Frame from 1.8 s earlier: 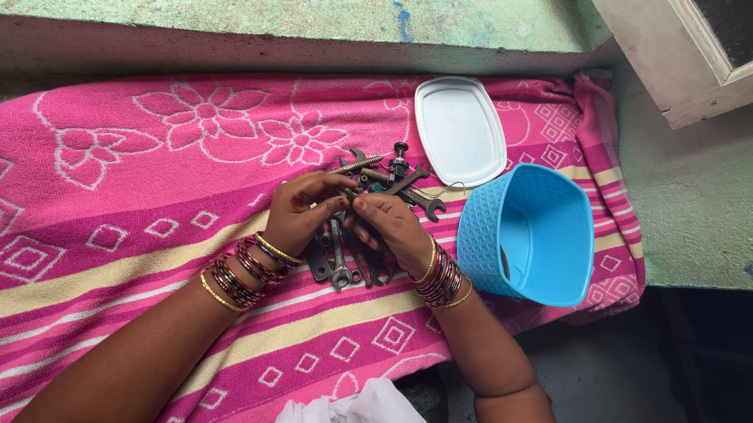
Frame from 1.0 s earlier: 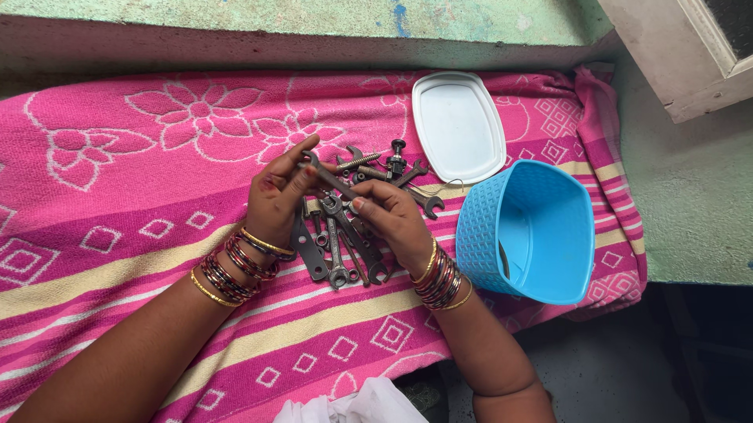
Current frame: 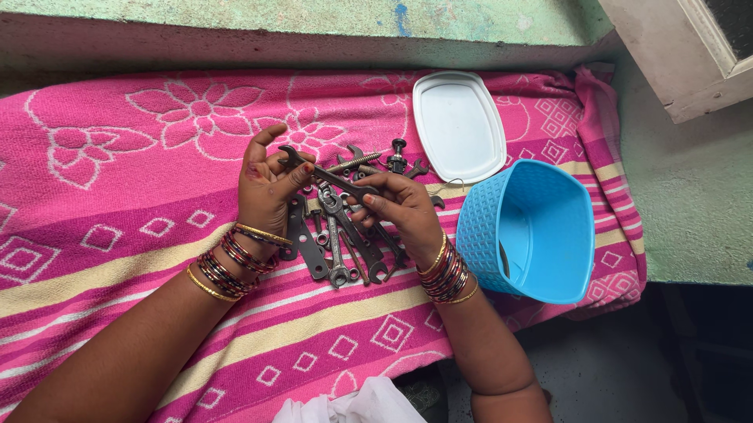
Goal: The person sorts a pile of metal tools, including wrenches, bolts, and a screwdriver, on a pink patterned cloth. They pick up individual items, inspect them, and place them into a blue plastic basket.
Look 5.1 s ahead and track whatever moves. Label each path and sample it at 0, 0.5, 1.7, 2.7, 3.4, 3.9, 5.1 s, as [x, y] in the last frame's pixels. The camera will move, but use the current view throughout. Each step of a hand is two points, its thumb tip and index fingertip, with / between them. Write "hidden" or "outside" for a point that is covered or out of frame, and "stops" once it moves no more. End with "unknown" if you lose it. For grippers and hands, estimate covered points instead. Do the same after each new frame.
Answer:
dark double open-ended wrench: [331, 177] [322, 179] [322, 191] [326, 184] [344, 192] [351, 209] [317, 182]
left hand: [309, 166]/[283, 127] [318, 176]/[292, 132] [295, 161]/[315, 156] [334, 187]/[339, 188] [327, 185]/[343, 178] [348, 204]/[366, 186] [296, 164]/[305, 159]
right hand: [370, 198]/[360, 183] [360, 196]/[351, 182] [346, 212]/[328, 206] [351, 204]/[335, 211] [357, 196]/[359, 226] [360, 199]/[349, 215] [347, 214]/[336, 197]

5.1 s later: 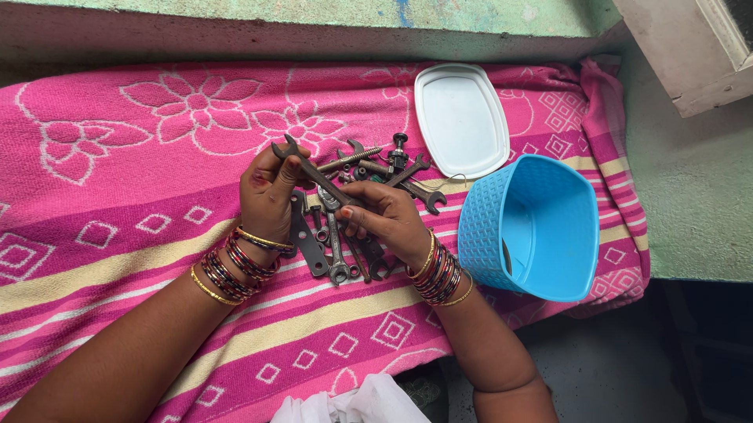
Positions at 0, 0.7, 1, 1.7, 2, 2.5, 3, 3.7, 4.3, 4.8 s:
dark double open-ended wrench: [318, 177] [318, 171] [326, 167] [323, 182] [323, 193] [336, 198] [389, 184] [560, 199] [515, 234] [508, 239]
left hand: [295, 159]/[305, 154] [318, 171]/[320, 161] [342, 197]/[347, 180] [311, 167]/[321, 166] [302, 164]/[319, 180] [338, 196]/[337, 174] [343, 194]/[350, 181] [368, 225]/[375, 208] stops
right hand: [348, 211]/[337, 193] [342, 220]/[336, 191] [349, 214]/[360, 179] [343, 216]/[338, 190] [344, 209]/[349, 226] [343, 212]/[347, 213] [387, 190]/[390, 181] [553, 202]/[567, 193] [515, 225]/[518, 218] [513, 231]/[513, 224]

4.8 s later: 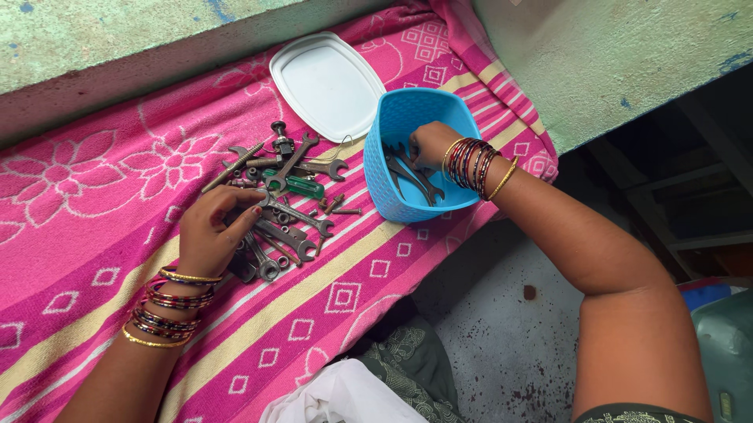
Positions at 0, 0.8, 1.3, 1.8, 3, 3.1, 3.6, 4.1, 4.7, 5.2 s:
dark double open-ended wrench: [293, 161] [293, 161] [289, 161] [260, 167] [246, 167] [248, 168] [263, 178] [268, 182] [246, 167] [252, 174]
left hand: [258, 212]/[259, 197] [245, 211]/[248, 201] [240, 210]/[245, 199] [215, 198]/[209, 174] [242, 206]/[240, 195] [245, 206]/[242, 198] [246, 212]/[252, 199] [249, 217]/[253, 201] [241, 210]/[238, 181] [247, 215]/[244, 189]
right hand: [419, 166]/[417, 159] [307, 180]/[306, 170] [268, 187]/[261, 175] [256, 146]/[255, 139] [223, 181]/[227, 114] [223, 178]/[229, 115] [249, 136]/[254, 118] [255, 128]/[251, 130] [218, 197]/[228, 93] [235, 157]/[230, 110]

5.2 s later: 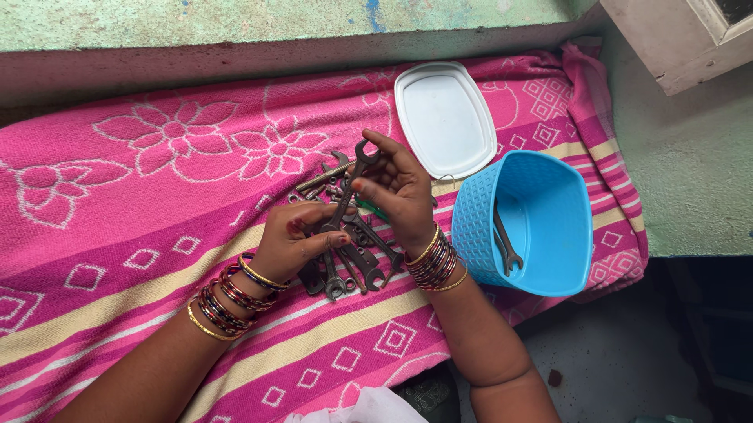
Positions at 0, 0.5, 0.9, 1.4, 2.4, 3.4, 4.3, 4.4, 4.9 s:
dark double open-ended wrench: [349, 189] [353, 186] [350, 196] [353, 196] [349, 194] [330, 184] [355, 197] [354, 197] [351, 184]
left hand: [345, 242]/[349, 213] [335, 222]/[350, 212] [330, 218]/[351, 221] [335, 217]/[354, 229] [335, 218]/[354, 230] [298, 198]/[347, 197] [338, 226]/[360, 212] [338, 227]/[358, 209] [345, 237]/[347, 190]
right hand: [358, 183]/[368, 133] [388, 161]/[374, 135] [393, 167]/[373, 145] [379, 167]/[379, 153] [373, 165]/[371, 149] [318, 226]/[358, 124] [377, 163]/[381, 153] [371, 166]/[379, 150] [351, 187]/[371, 132]

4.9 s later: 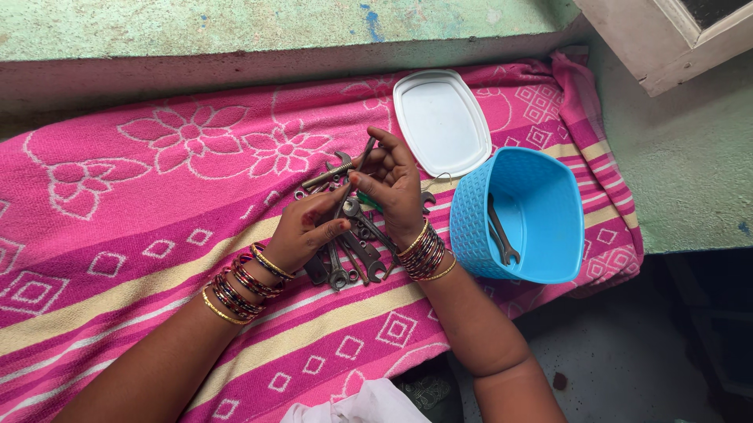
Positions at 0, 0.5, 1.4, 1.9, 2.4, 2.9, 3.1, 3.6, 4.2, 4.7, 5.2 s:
dark double open-ended wrench: [354, 176] [344, 173] [360, 190] [349, 165] [358, 186] [358, 187] [355, 183] [336, 164] [324, 187] [296, 181] [304, 185]
left hand: [349, 225]/[351, 184] [344, 216]/[345, 176] [342, 227]/[361, 187] [335, 219]/[342, 170] [347, 244]/[353, 185] [354, 241]/[353, 180] [347, 233]/[348, 179] [335, 216]/[312, 152] [329, 202]/[329, 172] [293, 180]/[303, 175] [307, 191]/[311, 176]
right hand: [354, 179]/[372, 129] [332, 207]/[364, 124] [373, 162]/[378, 135] [339, 198]/[364, 122] [368, 163]/[376, 136] [375, 157]/[371, 139] [368, 163]/[362, 149] [338, 192]/[327, 182] [341, 191]/[344, 211] [332, 204]/[315, 185] [352, 180]/[350, 181]

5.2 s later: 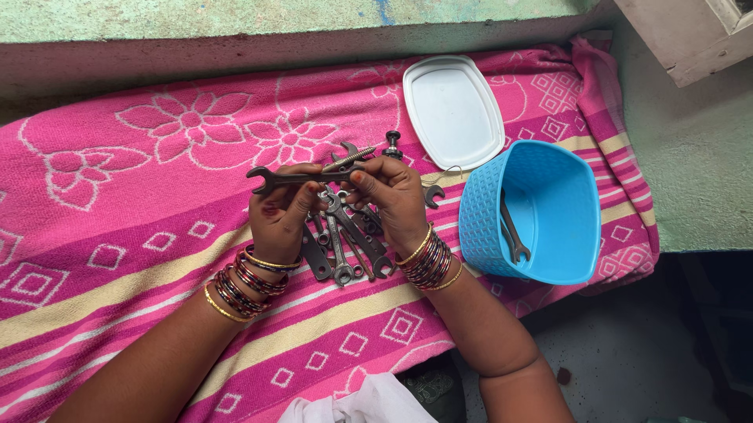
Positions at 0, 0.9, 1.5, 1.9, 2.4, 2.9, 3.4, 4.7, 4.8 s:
dark double open-ended wrench: [309, 179] [306, 173] [304, 164] [307, 173] [304, 172] [304, 169] [302, 169] stops
left hand: [313, 186]/[317, 170] [308, 179]/[308, 159] [306, 173]/[294, 154] [310, 180]/[301, 164] [311, 180]/[302, 163] [311, 176]/[300, 160] [307, 176]/[298, 160] [305, 176]/[300, 158] [302, 173]/[297, 158]
right hand: [359, 174]/[356, 174] [351, 175]/[347, 169] [350, 177]/[353, 171] [352, 177]/[351, 166] [352, 175]/[351, 166] [351, 173]/[350, 164] [348, 172]/[348, 163] [349, 170]/[337, 166] [348, 173]/[335, 165]

